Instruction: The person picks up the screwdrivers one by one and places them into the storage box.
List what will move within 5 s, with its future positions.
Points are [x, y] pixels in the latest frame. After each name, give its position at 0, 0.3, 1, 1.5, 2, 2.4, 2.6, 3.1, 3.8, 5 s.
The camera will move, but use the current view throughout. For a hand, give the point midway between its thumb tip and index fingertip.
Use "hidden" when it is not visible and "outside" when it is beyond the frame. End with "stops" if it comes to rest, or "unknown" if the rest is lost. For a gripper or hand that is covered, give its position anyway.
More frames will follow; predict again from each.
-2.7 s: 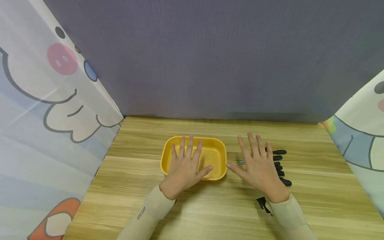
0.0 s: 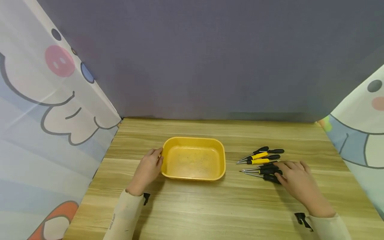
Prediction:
black ribbed-handle screwdriver: [267, 177] [267, 176] [267, 177] [267, 178] [264, 173] [251, 163] [240, 160] [207, 158] [192, 167] [191, 175]
right hand: [279, 174] [282, 183] [281, 186] [281, 184] [277, 179] [262, 168] [253, 164] [220, 162] [202, 173] [218, 162]

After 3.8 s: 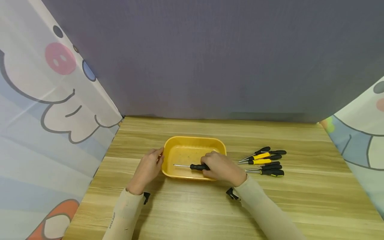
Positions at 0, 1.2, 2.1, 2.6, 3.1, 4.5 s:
black ribbed-handle screwdriver: [194, 167] [192, 175] stops
right hand: [204, 173] [220, 162] [265, 168] [280, 176] stops

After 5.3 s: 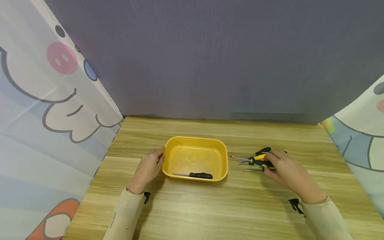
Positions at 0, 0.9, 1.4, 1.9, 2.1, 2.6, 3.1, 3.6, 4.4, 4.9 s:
black screwdriver with yellow-green markings: [252, 161] [205, 157] [197, 165] [197, 170] stops
right hand: [269, 167] [217, 161] [208, 170] [206, 172] [209, 170] [228, 164] [258, 167] [280, 174] stops

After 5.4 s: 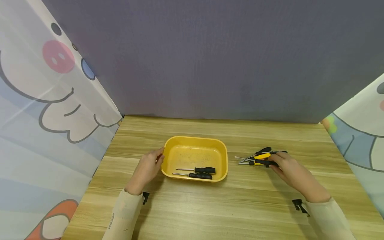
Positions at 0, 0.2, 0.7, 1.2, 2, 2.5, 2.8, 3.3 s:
black straight-handle screwdriver: [256, 161] [250, 156] [221, 151] [198, 157] [197, 160] [199, 163] stops
right hand: [272, 168] [265, 162] [235, 156] [211, 160] [208, 164] [209, 167] [209, 166] [210, 164]

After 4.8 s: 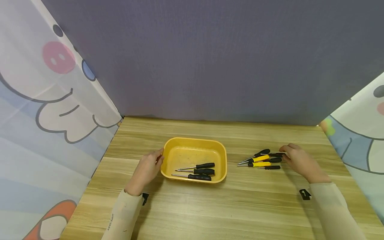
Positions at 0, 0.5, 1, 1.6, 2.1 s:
short black screwdriver: [273, 155] [273, 155] [273, 154] [266, 151] [247, 151]
right hand: [285, 157] [286, 157] [286, 157] [276, 154] [257, 154]

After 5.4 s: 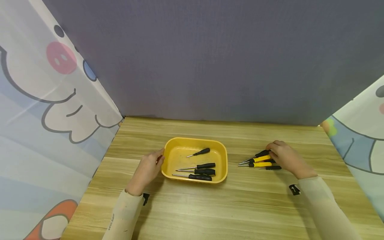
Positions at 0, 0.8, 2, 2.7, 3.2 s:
long-shaft black screwdriver: [256, 156] [256, 156] [256, 152] [242, 148] [220, 149]
right hand: [271, 154] [269, 153] [270, 153] [257, 152] [236, 153]

